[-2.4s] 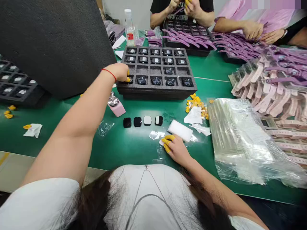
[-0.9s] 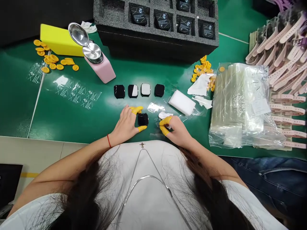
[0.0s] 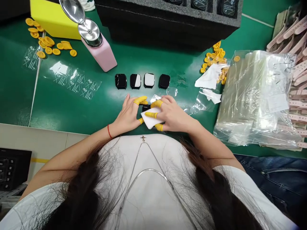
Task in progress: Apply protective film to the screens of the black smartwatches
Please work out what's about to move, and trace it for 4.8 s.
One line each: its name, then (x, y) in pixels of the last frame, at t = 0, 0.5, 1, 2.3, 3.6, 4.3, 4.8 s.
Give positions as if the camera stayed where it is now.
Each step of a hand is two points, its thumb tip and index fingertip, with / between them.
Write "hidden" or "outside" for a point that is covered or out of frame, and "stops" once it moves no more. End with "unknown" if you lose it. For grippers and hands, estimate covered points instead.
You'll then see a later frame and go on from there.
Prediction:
black smartwatch: (146, 108) (147, 109) (147, 111) (148, 112) (164, 82) stops
white sponge block: (152, 118) (152, 119) (194, 98) stops
crumpled white wipe: hidden hidden (165, 109) (156, 102) (167, 104) (174, 107) (174, 107)
clear sheet of protective films: (73, 80) (73, 80) (73, 80) (73, 80) (62, 91) (73, 135) (120, 145)
left hand: (144, 117)/(145, 100) (144, 117)/(146, 101) (145, 117)/(147, 103) (145, 118)/(146, 103) (92, 101)/(86, 84) (67, 128)/(41, 117) (107, 134)/(68, 120)
right hand: (156, 122)/(149, 113) (156, 123)/(150, 114) (168, 111)/(166, 106) (158, 107)/(152, 106) (167, 109)/(163, 104) (110, 144)/(101, 138) (138, 127)/(131, 111)

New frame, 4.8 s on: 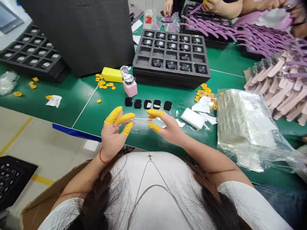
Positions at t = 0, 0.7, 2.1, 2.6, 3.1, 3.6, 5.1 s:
clear sheet of protective films: (141, 125) (167, 115) (180, 124) (173, 108) stops
clear printed screen film: hidden (169, 113) (181, 96) (175, 100) (170, 104) stops
left hand: (132, 124)/(121, 109) (159, 117)/(161, 103) (180, 110)/(177, 111) (171, 109)/(171, 112) (168, 111)/(170, 110) stops
right hand: (150, 124)/(147, 113) (173, 114)/(173, 114) (185, 95)/(186, 95) (177, 97)/(177, 100) (173, 101)/(173, 104) stops

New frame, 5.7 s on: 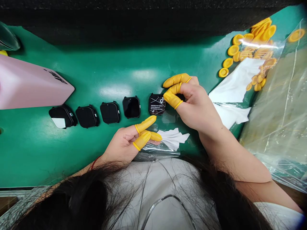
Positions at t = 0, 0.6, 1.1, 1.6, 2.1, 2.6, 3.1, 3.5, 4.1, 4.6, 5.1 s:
black smartwatch: (157, 104) (157, 104) (157, 104) (157, 104) (157, 104) (157, 104) (157, 104) (157, 104) (155, 126) (155, 175) (154, 170)
clear sheet of protective films: (160, 151) (160, 151) (160, 151) (160, 151) (160, 151) (160, 151) (160, 151) (160, 151) (158, 171) (157, 202) (155, 192)
clear printed screen film: (158, 104) (158, 104) (157, 103) (157, 104) (157, 104) (157, 103) (157, 103) (157, 103) (155, 128) (155, 180) (153, 174)
left hand: (155, 133)/(158, 119) (154, 133)/(155, 115) (155, 132)/(154, 114) (154, 133)/(155, 115) (154, 133)/(155, 115) (155, 134)/(155, 114) (153, 136)/(156, 115) (155, 135)/(159, 119) (159, 158)/(141, 105) (163, 184)/(161, 146) (159, 173)/(156, 136)
right hand: (164, 96)/(165, 102) (165, 96)/(165, 101) (165, 95)/(165, 101) (164, 96)/(165, 101) (164, 96)/(165, 101) (172, 87)/(168, 95) (174, 85)/(166, 91) (174, 85)/(166, 90) (152, 143)/(154, 118) (145, 196)/(138, 160) (134, 176)/(135, 154)

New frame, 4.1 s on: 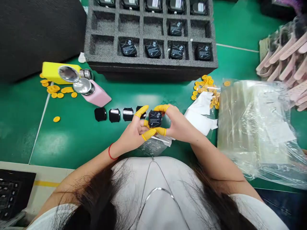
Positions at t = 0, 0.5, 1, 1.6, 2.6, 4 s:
black smartwatch: (155, 119) (154, 135) (154, 133) (107, 35) (100, 48) (100, 48)
clear sheet of protective films: (156, 144) (154, 157) (153, 155) (138, 151) (131, 136) (142, 138)
clear printed screen film: (155, 119) (154, 134) (154, 133) (107, 35) (100, 48) (100, 48)
left hand: (157, 131)/(148, 108) (158, 145)/(157, 120) (156, 142)/(155, 119) (132, 139)/(123, 113) (127, 133)/(108, 106) (138, 130)/(141, 119)
right hand: (153, 128)/(155, 113) (150, 132)/(147, 125) (145, 127)/(145, 126) (102, 18)/(108, 21) (138, 125)/(136, 126) (141, 106)/(147, 110)

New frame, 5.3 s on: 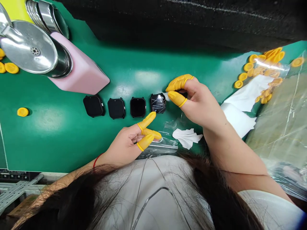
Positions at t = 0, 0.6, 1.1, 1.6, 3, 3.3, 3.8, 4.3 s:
clear sheet of protective films: (160, 146) (159, 150) (156, 154) (155, 163) (122, 154) (128, 155) (142, 148) (139, 147)
clear printed screen film: hidden hidden hidden hidden (136, 135) (142, 116) (139, 107) (139, 107)
left hand: (155, 137)/(156, 116) (155, 139)/(158, 125) (152, 138)/(148, 116) (144, 149)/(143, 122) (115, 150)/(97, 128) (118, 140)/(117, 122) (134, 140)/(139, 123) (134, 140)/(139, 119)
right hand: (167, 94)/(167, 94) (159, 114)/(158, 91) (160, 113)/(164, 89) unknown

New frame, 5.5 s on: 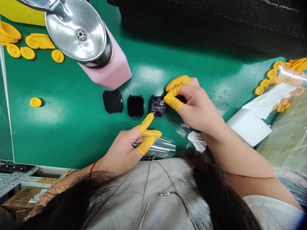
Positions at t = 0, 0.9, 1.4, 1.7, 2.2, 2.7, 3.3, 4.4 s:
black smartwatch: (158, 106) (158, 106) (159, 104) (157, 138) (165, 162) (167, 157) hidden hidden
clear sheet of protective films: (159, 148) (159, 150) (159, 152) (161, 170) (167, 187) (166, 177) (160, 171) (131, 152)
clear printed screen film: (158, 106) (158, 105) (158, 104) (156, 135) (164, 154) (166, 150) hidden hidden
left hand: (154, 139)/(160, 114) (154, 140)/(155, 118) (154, 139)/(147, 111) (161, 153)/(150, 105) (171, 168)/(156, 130) (171, 161)/(159, 125) (155, 153)/(138, 106) (123, 144)/(91, 101)
right hand: (163, 98)/(167, 103) (163, 114)/(162, 90) (159, 114)/(159, 96) (157, 150)/(153, 123) (165, 166)/(160, 147) (166, 148)/(167, 140) unknown

